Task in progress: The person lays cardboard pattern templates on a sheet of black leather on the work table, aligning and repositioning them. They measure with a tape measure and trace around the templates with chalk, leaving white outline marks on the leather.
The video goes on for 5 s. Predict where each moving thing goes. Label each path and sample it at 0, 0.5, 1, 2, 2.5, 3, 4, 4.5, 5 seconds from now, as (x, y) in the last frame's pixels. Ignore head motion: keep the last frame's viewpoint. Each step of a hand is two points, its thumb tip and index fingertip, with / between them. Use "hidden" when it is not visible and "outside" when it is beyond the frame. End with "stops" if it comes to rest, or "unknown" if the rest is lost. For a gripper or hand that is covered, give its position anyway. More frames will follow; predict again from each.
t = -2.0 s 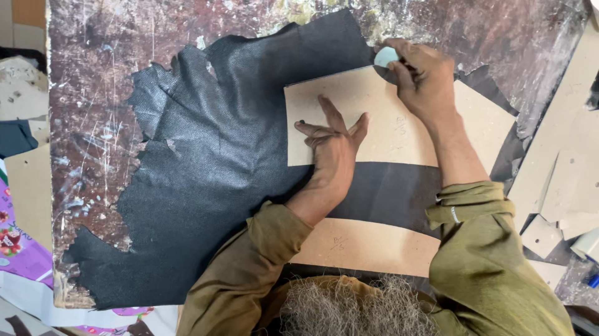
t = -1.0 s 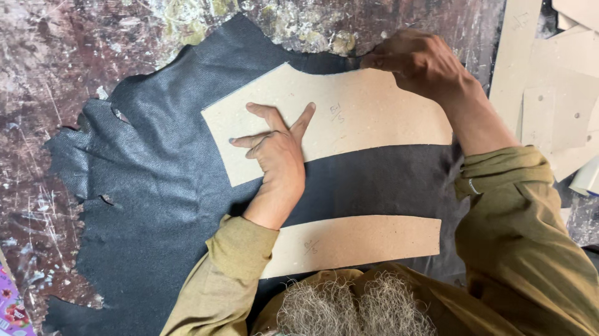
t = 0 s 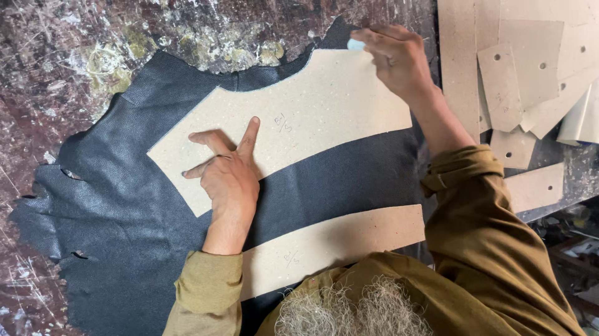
pale blue tailor's chalk: (356, 44) (422, 53) (416, 61) (185, 182) (195, 228) (237, 204) (312, 161) (421, 115) (356, 74)
large cardboard yoke template with neckline: (284, 124) (278, 118) (279, 126) (280, 120) (284, 114) (264, 132) (285, 124) (282, 123) (215, 103)
left hand: (235, 156)/(247, 116) (318, 114)/(321, 92) (344, 118)/(397, 100) (278, 193)/(253, 164) (308, 198)/(274, 159) (270, 185)/(246, 163) (191, 160)/(230, 119) (192, 198)/(184, 146) (116, 187)/(86, 166)
right hand: (365, 42)/(351, 35) (423, 53)/(439, 28) (411, 67)/(426, 41) (197, 176)/(175, 178) (208, 214)/(187, 224) unknown

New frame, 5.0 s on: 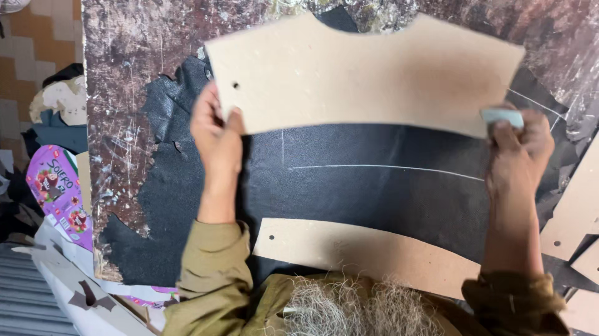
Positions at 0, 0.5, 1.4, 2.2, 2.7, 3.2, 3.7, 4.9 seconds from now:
pale blue tailor's chalk: (503, 118) (503, 171) (504, 254) (547, 249) (522, 255) (513, 246) (520, 243) (294, 196)
large cardboard yoke template with neckline: (360, 79) (153, 1) hidden hidden hidden hidden hidden hidden
cardboard template with one arched edge: (365, 252) (365, 252) (387, 198) (403, 194) (391, 190) (397, 190) (403, 189) (411, 187)
left hand: (237, 110)/(227, 79) outside (295, 220)/(266, 201) (308, 213)/(272, 192) (299, 214)/(270, 195) (304, 211)/(272, 192) (313, 206)/(304, 193) (365, 228)/(352, 202)
right hand: (501, 120)/(507, 118) (453, 8)/outside (490, 240)/(513, 226) (536, 233)/(551, 230) (492, 238)/(522, 224) (484, 234)/(508, 220) (490, 234)/(516, 217) (285, 198)/(296, 189)

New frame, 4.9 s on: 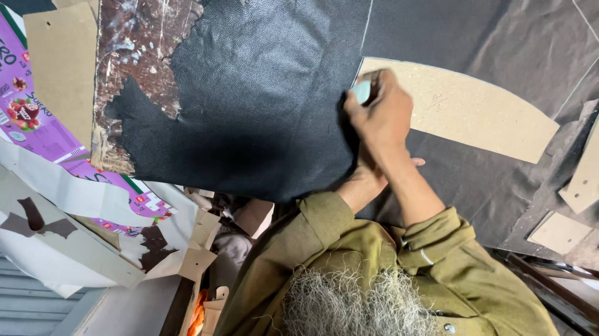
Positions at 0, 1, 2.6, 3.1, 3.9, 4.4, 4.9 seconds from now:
pale blue tailor's chalk: (360, 91) (411, 134) (553, 198) (507, 209) (566, 150) outside (587, 103)
black leather sheet: (342, 70) (342, 70) (342, 70) (342, 70) (388, 95) (425, 73) (440, 40)
left hand: (397, 149)/(389, 122) (384, 84)/(415, 87) (433, 138)/(484, 88) unknown
right hand: (349, 94)/(365, 83) (420, 146)/(422, 140) (553, 203)/(565, 191) (507, 215)/(516, 211) (538, 119)/(557, 133) outside (566, 108)/(595, 100)

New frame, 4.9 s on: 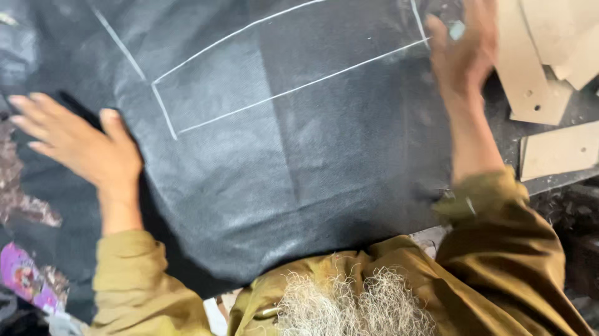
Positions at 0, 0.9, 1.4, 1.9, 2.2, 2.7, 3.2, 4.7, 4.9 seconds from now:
pale blue tailor's chalk: (456, 30) (526, 107) (449, 67) (463, 73) (466, 75) (470, 80) (478, 76) (472, 74) (477, 73)
long narrow cardboard strip template: hidden (364, 47) (291, 123) (312, 98) (312, 100) (302, 108) (299, 110) (310, 102) (313, 102)
black leather sheet: (253, 93) (234, 128) (221, 108) stops
left hand: (133, 119)/(53, 103) (369, 144)/(333, 104) (187, 177)/(155, 163) (204, 165)/(187, 157) (204, 165)/(178, 150) (206, 167)/(182, 155) (207, 169)/(183, 161) (218, 164)/(194, 145) (290, 165)/(270, 132)
right hand: (439, 48)/(460, 22) (483, 135)/(495, 87) (415, 92)/(421, 45) (431, 71)/(443, 44) (433, 74)/(443, 49) (436, 76)/(449, 51) (455, 72)/(459, 49) (444, 62)/(448, 43) (450, 63)/(454, 41)

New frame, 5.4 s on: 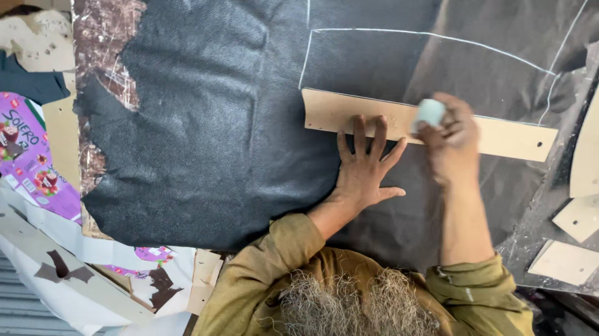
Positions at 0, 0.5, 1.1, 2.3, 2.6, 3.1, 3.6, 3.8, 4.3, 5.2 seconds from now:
pale blue tailor's chalk: (429, 115) (309, 92) (375, 128) (396, 176) stops
long narrow cardboard strip template: (426, 126) (423, 126) (417, 121) (438, 128) (430, 119) (427, 108) (414, 123) (410, 129) (394, 127) (409, 126)
left hand: (402, 194)/(403, 142) (400, 178)/(403, 135) (380, 150)/(380, 127) (347, 130)/(373, 117) (291, 127)/(287, 105) (318, 127)/(302, 98) (308, 132)/(294, 111) (307, 137)/(299, 110) (282, 136)/(275, 117) (291, 131)/(282, 113)
right hand: (423, 129)/(437, 101) (304, 94)/(310, 81) (375, 131)/(379, 115) (396, 185)/(417, 169) (473, 152)/(505, 127) (499, 158)/(523, 138) (483, 162)/(503, 145) (467, 160)/(485, 139) (506, 165)/(522, 160) (512, 164)/(530, 159)

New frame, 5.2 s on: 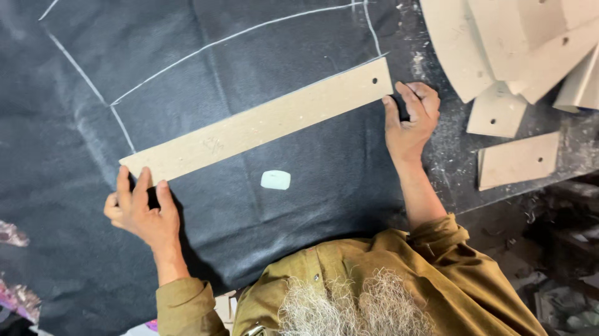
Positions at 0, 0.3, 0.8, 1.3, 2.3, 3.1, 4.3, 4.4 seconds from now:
pale blue tailor's chalk: (275, 180) (275, 180) (275, 180) (275, 180) (271, 177) hidden (158, 181) (173, 162)
long narrow cardboard strip template: (260, 123) (257, 125) (268, 120) (272, 121) (251, 123) (247, 126) (245, 130) (241, 127)
left hand: (165, 185)/(149, 174) (165, 185)/(149, 176) (166, 183)/(148, 170) (167, 181)/(149, 171) (197, 172)/(167, 150) (239, 170)/(198, 141) (218, 156)/(196, 142) (183, 140)/(182, 131)
right hand: (386, 99)/(394, 87) (389, 96)/(392, 90) (391, 100)/(391, 93) (396, 102)/(395, 92) (268, 183)/(268, 168) (140, 153)/(116, 153) (156, 175)/(151, 164) (170, 169)/(166, 153)

